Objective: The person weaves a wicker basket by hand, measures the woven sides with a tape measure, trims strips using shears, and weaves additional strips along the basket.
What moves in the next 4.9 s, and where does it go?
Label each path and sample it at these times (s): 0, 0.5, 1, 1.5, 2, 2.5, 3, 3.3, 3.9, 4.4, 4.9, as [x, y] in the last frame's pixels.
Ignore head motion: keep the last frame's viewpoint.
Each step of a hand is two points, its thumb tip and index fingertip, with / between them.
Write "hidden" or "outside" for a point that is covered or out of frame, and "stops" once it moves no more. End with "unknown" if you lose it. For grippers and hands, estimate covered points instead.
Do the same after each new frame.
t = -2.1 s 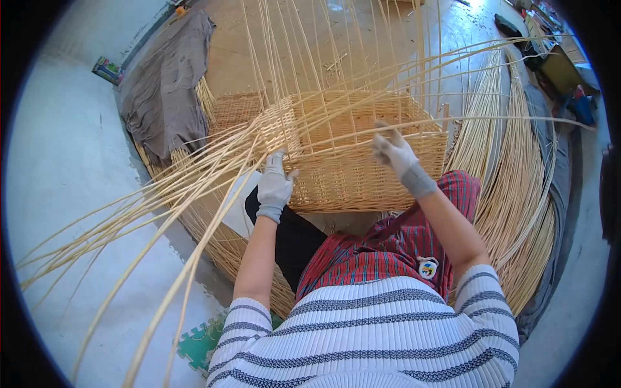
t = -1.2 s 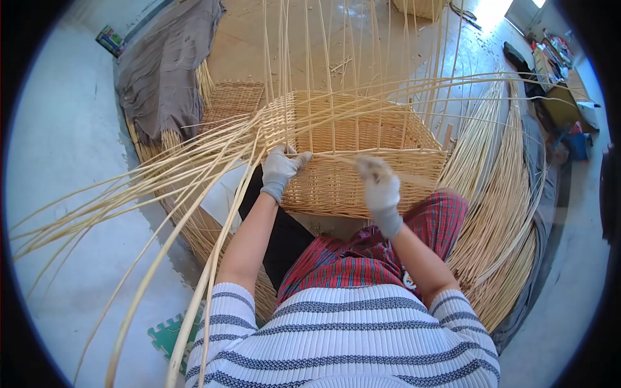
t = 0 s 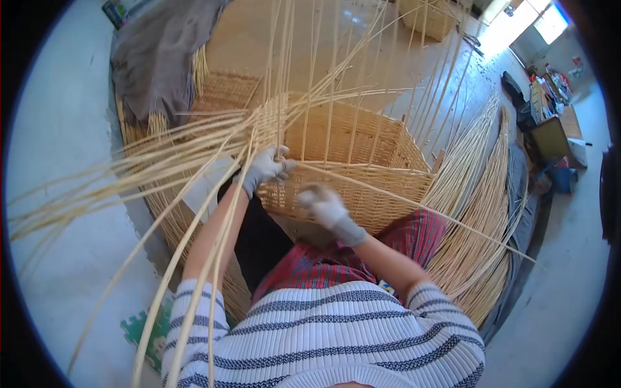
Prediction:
wicker basket: [342, 167] [344, 166] [342, 167] [343, 165] [340, 167] [341, 165] [355, 168] [351, 167] [340, 167] stops
long willow strip: [412, 203] [305, 54] [398, 147] [366, 102] [429, 158] [406, 102] [459, 192] [438, 153] [431, 174] stops
left hand: [293, 159]/[288, 155] [293, 155]/[285, 162] [287, 157]/[286, 154] [340, 153]/[332, 164] [352, 144]/[328, 132] [373, 159]/[364, 168] [386, 155]/[380, 149] [412, 173]/[407, 177] [327, 196]/[328, 184] [225, 192]/[231, 193] [252, 153]/[235, 123]
right hand: [308, 188]/[308, 187] [297, 83]/[311, 46] [378, 138]/[396, 122] [369, 124]/[368, 104] [407, 164]/[406, 158] [411, 124]/[423, 104] [452, 186]/[452, 184] [450, 154]/[453, 154] [412, 189]/[408, 188] [209, 266]/[196, 255] [213, 277]/[216, 265]

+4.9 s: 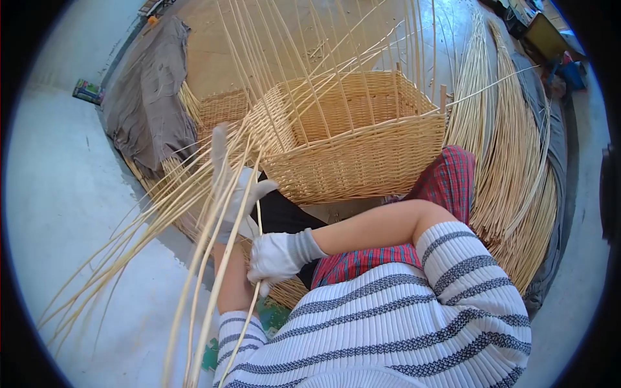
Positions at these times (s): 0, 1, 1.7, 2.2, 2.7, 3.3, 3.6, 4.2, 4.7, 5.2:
long willow strip: [258, 276] [445, 100] [241, 57] [266, 85] [411, 106] [340, 59] [397, 126] [346, 37] [444, 105] [452, 81]
left hand: [251, 158]/[225, 139] [276, 157]/[256, 154] [280, 148]/[263, 152] [278, 153]/[260, 148] [273, 157]/[270, 158] [317, 136]/[316, 139] [318, 130]/[311, 133] [359, 119]/[356, 134] [363, 103]/[342, 100] [402, 111]/[395, 118]
right hand: [258, 285]/[257, 273] [349, 125]/[349, 124] [241, 77]/[240, 58] [287, 141]/[290, 109] [359, 116]/[357, 114] [336, 95]/[332, 83] [368, 129]/[362, 135] [365, 63]/[357, 38] [435, 113]/[432, 108] [438, 86]/[432, 80]

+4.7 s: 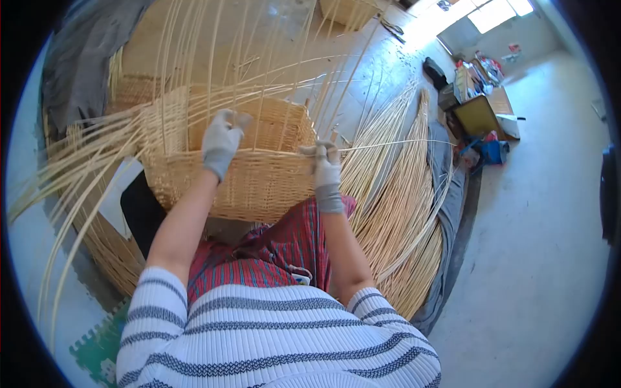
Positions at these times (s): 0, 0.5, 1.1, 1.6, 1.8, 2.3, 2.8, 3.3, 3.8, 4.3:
long willow strip: [335, 148] [354, 129] [342, 161] stops
long willow strip: hidden hidden hidden hidden [181, 111] [143, 60] [155, 77] [284, 159] [215, 84] [300, 152]
left hand: [254, 126]/[237, 118] [289, 144]/[281, 150] [279, 156]/[275, 149] [134, 160]/[137, 155] [150, 174]/[138, 160] [147, 167]/[142, 148] [142, 171]/[142, 154] [172, 167]/[162, 147] [181, 144]/[179, 154] [189, 134]/[175, 143]
right hand: [319, 153]/[319, 148] [335, 130]/[330, 123] [306, 141]/[309, 150] [151, 130]/[178, 118] [164, 106]/[203, 115] [145, 96]/[148, 94] [164, 93]/[149, 95] [236, 155]/[238, 152] [202, 108]/[210, 87] [252, 151]/[250, 149]

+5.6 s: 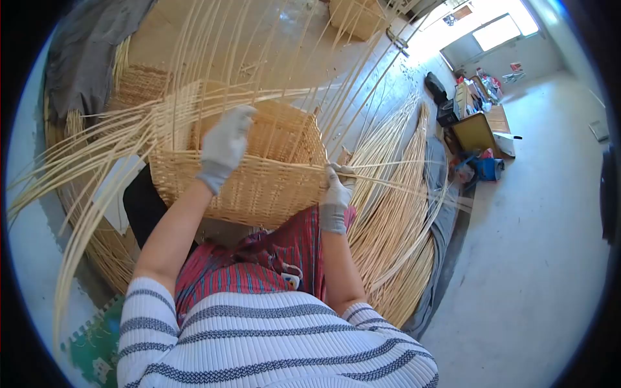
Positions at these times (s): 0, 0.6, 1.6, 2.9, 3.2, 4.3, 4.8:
wicker basket: [243, 155] [247, 157] [248, 158] [236, 156] [236, 156] [226, 149] [235, 155]
long willow strip: [335, 170] [348, 182] [305, 178] hidden hidden hidden hidden
long willow strip: hidden hidden hidden [106, 227] [129, 273] [314, 134] [178, 43]
left hand: [252, 129]/[244, 121] [282, 149]/[274, 149] [324, 179]/[331, 161] [105, 173]/[112, 172] [134, 166]/[120, 132] [172, 154]/[161, 135] [171, 147]/[160, 136]
right hand: [323, 164]/[329, 162] [357, 183]/[360, 180] [321, 179]/[326, 167] [121, 249]/[108, 232] [135, 298]/[141, 279] [243, 148]/[244, 145] [173, 60]/[177, 56]

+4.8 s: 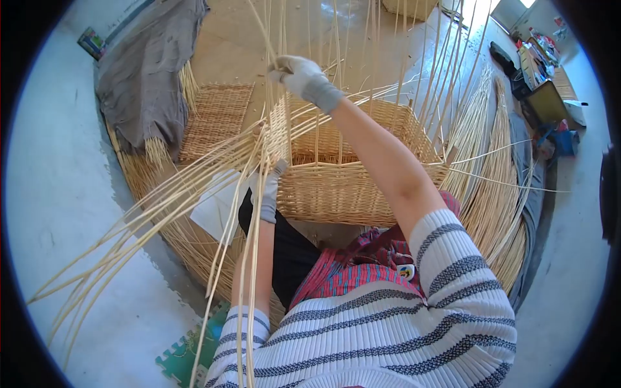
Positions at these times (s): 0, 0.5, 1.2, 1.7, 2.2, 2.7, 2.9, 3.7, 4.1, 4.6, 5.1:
wicker basket: [354, 163] [354, 161] [357, 163] [362, 164] [363, 164] [366, 165] [376, 166] [380, 168] [368, 167] [368, 167] [359, 162]
long willow strip: [272, 60] [396, 153] [369, 82] [446, 152] [394, 75] [497, 178] [482, 176] [477, 174] stops
long willow strip: hidden hidden hidden hidden hidden hidden hidden hidden hidden [258, 269] [380, 138]
left hand: [283, 162]/[266, 152] [281, 166]/[271, 158] [328, 158]/[325, 161] [336, 153]/[314, 144] [372, 153]/[367, 162] [381, 156]/[369, 155] [372, 144]/[364, 145] [410, 167]/[405, 160] [246, 174]/[238, 163] [231, 196]/[221, 172] [309, 157]/[311, 154]
right hand: [271, 77]/[272, 73] [381, 154]/[383, 149] [361, 107]/[361, 90] [411, 152]/[404, 158] [396, 98]/[400, 77] [426, 186]/[415, 186] [457, 167]/[451, 167] [437, 183]/[442, 163] [307, 239]/[297, 230] [276, 253]/[259, 253] [370, 135]/[372, 128]

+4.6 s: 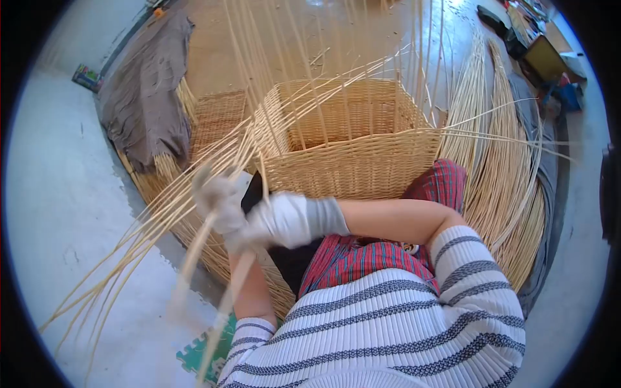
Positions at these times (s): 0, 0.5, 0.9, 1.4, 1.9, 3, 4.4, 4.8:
long willow strip: [250, 252] [356, 114] [332, 89] [345, 107] [461, 121] [448, 121] [457, 124] [445, 131]
left hand: [217, 188]/[209, 169] [294, 145]/[298, 142] [295, 140]/[296, 143] [297, 142]/[300, 142] [302, 139]/[296, 155] [379, 129]/[376, 132] [370, 169]/[367, 158] [241, 174]/[228, 165]
right hand: [266, 236]/[251, 237] [347, 113]/[348, 106] [317, 102]/[313, 86] [338, 120]/[340, 105] [354, 137]/[352, 136] [428, 124]/[435, 116] [445, 121]/[447, 107] [247, 266]/[228, 253]

